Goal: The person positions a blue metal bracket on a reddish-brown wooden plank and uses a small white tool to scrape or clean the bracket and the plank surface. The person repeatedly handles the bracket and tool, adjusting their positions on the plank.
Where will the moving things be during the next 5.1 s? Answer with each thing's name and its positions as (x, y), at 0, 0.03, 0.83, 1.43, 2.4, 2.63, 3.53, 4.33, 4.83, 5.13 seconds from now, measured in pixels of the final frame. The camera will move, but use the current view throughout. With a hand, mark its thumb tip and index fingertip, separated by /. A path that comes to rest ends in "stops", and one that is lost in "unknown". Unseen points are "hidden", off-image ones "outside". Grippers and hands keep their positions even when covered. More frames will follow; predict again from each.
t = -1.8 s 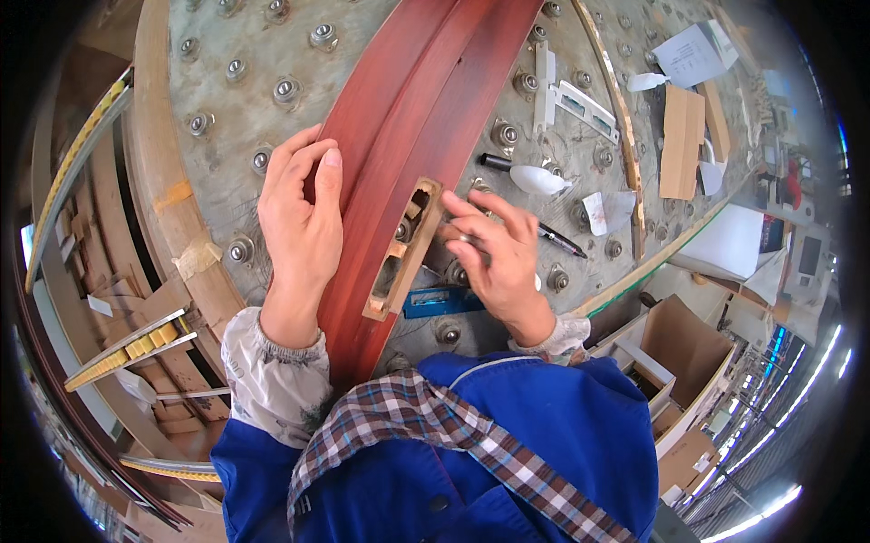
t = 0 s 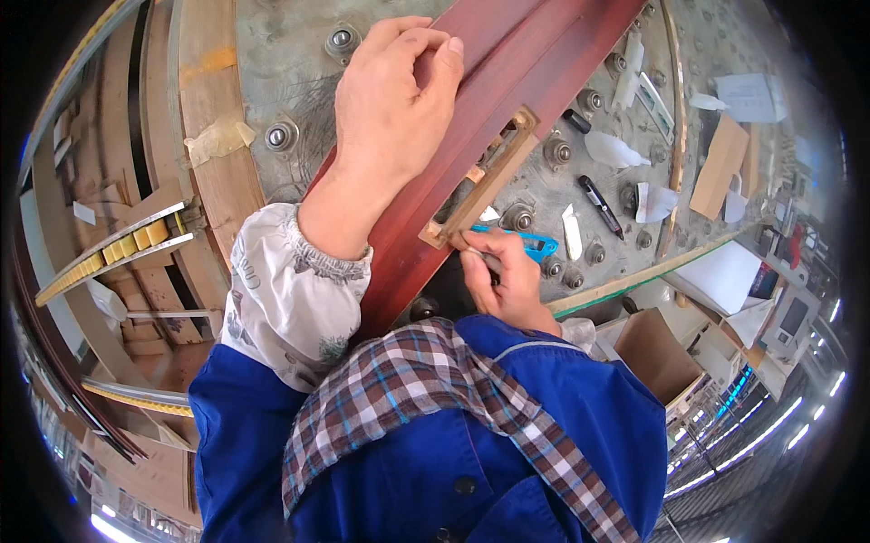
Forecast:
bright blue metal strike plate: (530, 244) (530, 244) (530, 244) (530, 244) (530, 244) (530, 244) (538, 254) (579, 256) (587, 248) (587, 248)
light blue and silver strike plate: (655, 107) (655, 107) (655, 107) (655, 107) (655, 107) (655, 107) (655, 107) (655, 107) (635, 92) (640, 101)
short brown touch-up stick: (478, 254) (481, 255) (489, 282) hidden hidden (539, 213) (560, 185) stops
right hand: (464, 255)/(469, 236) (465, 255)/(471, 236) (465, 270)/(473, 257) (462, 272)/(456, 251) (477, 257)/(473, 231) (537, 229)/(546, 209) (526, 219)/(525, 208) (558, 223)/(558, 215) (633, 108)/(648, 96) (648, 116)/(657, 105)

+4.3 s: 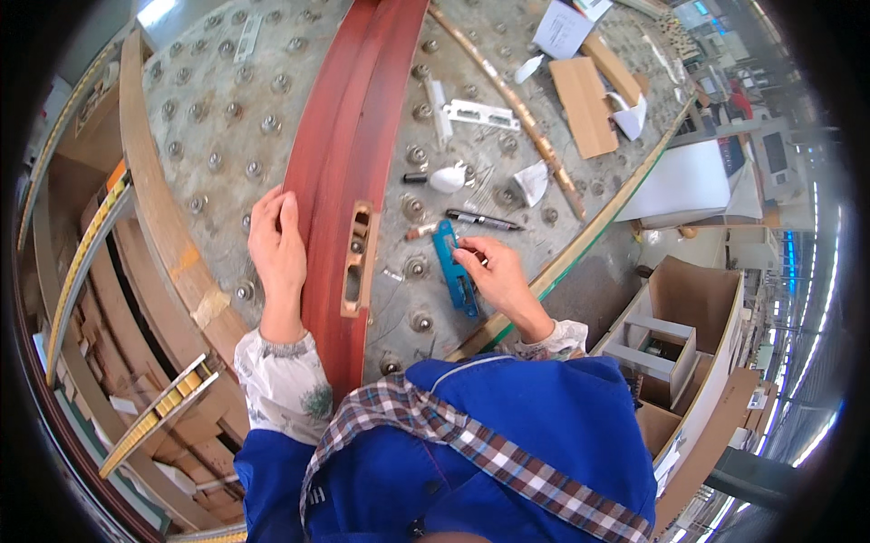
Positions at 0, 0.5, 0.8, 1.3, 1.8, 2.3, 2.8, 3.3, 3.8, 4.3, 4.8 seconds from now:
light blue and silver strike plate: (483, 115) (474, 114) (480, 117) (383, 266) (366, 269) stops
right hand: (458, 255)/(458, 249) (481, 127)/(486, 108) (494, 123)/(494, 109) (409, 271)/(388, 261) (392, 284)/(372, 271) (392, 281)/(370, 269) (393, 279)/(372, 263) (378, 269)/(390, 231) (371, 263)/(372, 255) (369, 296)/(366, 279) (381, 240)/(373, 239)

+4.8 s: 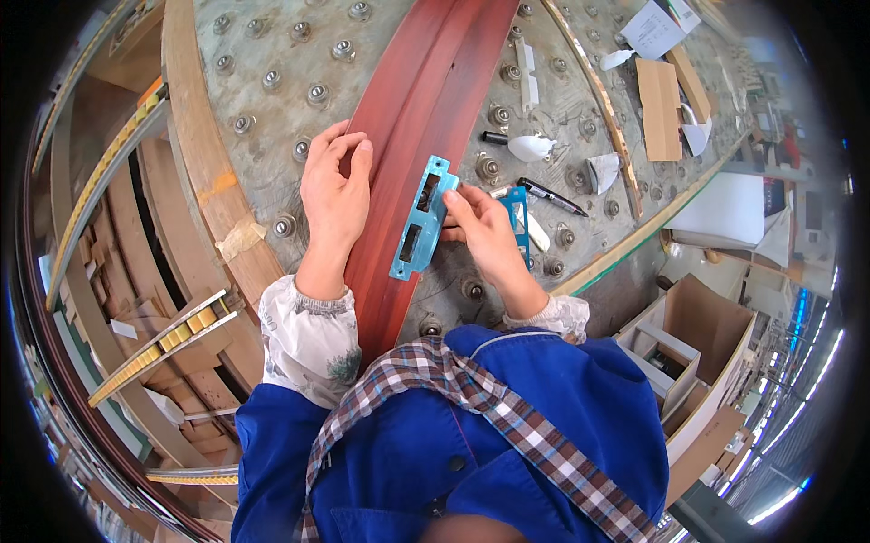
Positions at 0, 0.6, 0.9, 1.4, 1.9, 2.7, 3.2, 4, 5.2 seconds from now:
light blue and silver strike plate: (424, 219) (422, 219) (425, 218) (425, 226) (426, 216) (423, 217) (418, 215) (424, 220) (449, 229)
left hand: (363, 146)/(360, 137) (391, 165)/(366, 136) (414, 202)/(381, 128) (408, 205)/(385, 132) (407, 195)/(379, 132) (401, 188)/(369, 123) (394, 170)/(364, 120) (402, 172)/(367, 130) (414, 175)/(391, 149)
right hand: (443, 197)/(432, 194) (438, 192)/(430, 197) (418, 254)/(416, 240) (415, 264)/(417, 252) (451, 232)/(452, 185) (584, 204)/(614, 174) (789, 198)/(794, 188) (724, 130)/(732, 121) outside

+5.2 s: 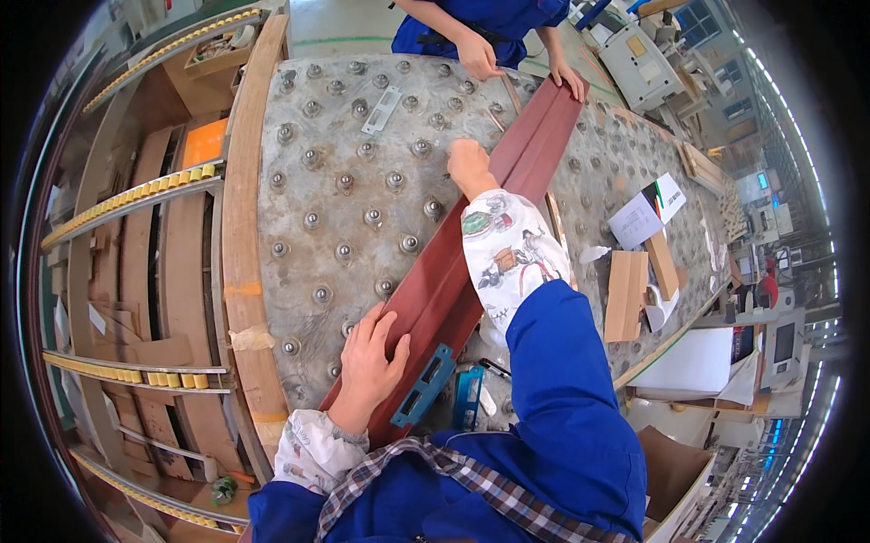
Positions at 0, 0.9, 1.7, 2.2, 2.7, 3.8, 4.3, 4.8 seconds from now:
white utility knife: (487, 399) (487, 399) (487, 399) (488, 397) (501, 414) (473, 507) (473, 535) (469, 517)
thin reddish wood strip: (508, 90) (458, 422) (452, 487) (447, 471) (438, 491) (454, 501) (443, 516) (455, 520)
left hand: (404, 339)/(393, 315) (453, 480)/(453, 484) (439, 488)/(436, 494) (440, 479)/(436, 491) (444, 497)/(428, 502) (463, 501)/(458, 512) (445, 513)/(440, 523) (458, 515)/(442, 521)
right hand: (457, 157)/(455, 153) (497, 466)/(486, 455) (465, 493)/(474, 490) (482, 405)/(492, 391) (500, 421)/(495, 413) (477, 508)/(478, 501) (476, 535)/(476, 530) (472, 518)/(474, 513)

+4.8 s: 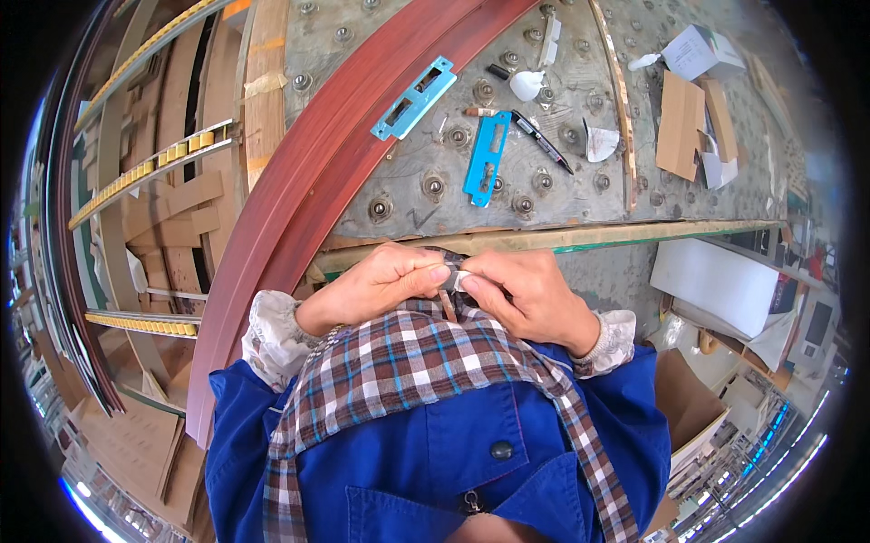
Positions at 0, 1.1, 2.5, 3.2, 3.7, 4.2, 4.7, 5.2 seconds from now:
white utility knife: (462, 280) (461, 293) (463, 272) (465, 268) (461, 296) (463, 209) (447, 232) (513, 225)
thin reddish wood strip: (447, 304) (450, 312) (451, 297) (454, 291) (417, 245) (447, 210) (444, 198) (448, 226)
left hand: (445, 270)/(426, 292) (445, 278)/(430, 305) (448, 251)/(435, 288) (448, 253)/(441, 289) (396, 206)/(396, 245) (433, 222)/(447, 245) (428, 223)/(435, 237) (431, 250)/(435, 261)
right hand: (467, 284)/(472, 280) (467, 298)/(475, 297) (439, 317)/(484, 271) (442, 326)/(488, 269) (443, 331)/(487, 283) (469, 222)/(464, 194) (449, 249)/(451, 236) (494, 232)/(485, 231)

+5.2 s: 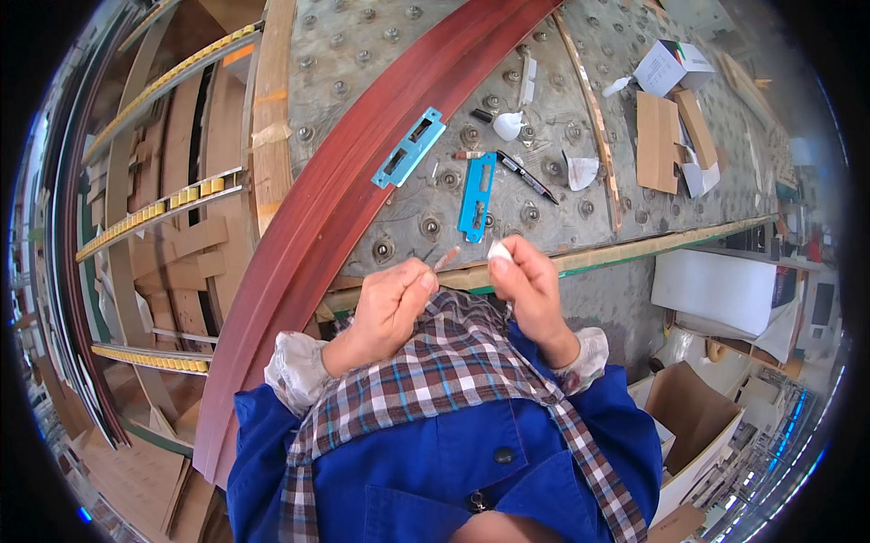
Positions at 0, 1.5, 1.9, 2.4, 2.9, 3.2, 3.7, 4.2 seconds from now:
white utility knife: (499, 251) (461, 288) (511, 237) (457, 293) (475, 263) (484, 246) (503, 242) (561, 266)
thin reddish wood strip: (444, 259) (450, 266) (441, 283) (450, 270) (447, 259) (448, 272) (464, 247) (548, 246)
left hand: (430, 281)/(435, 291) (432, 297)/(439, 295) (429, 297)/(433, 293) (432, 296)/(432, 294) (431, 280)/(436, 294) (429, 281)/(432, 293) (454, 256)/(452, 272) (540, 243)/(525, 259)
right hand: (485, 261)/(477, 261) (455, 299)/(449, 299) (496, 253)/(487, 255) (454, 301)/(446, 302) (487, 258)/(483, 293) (489, 247)/(482, 285) (504, 244)/(503, 230) (559, 252)/(565, 247)

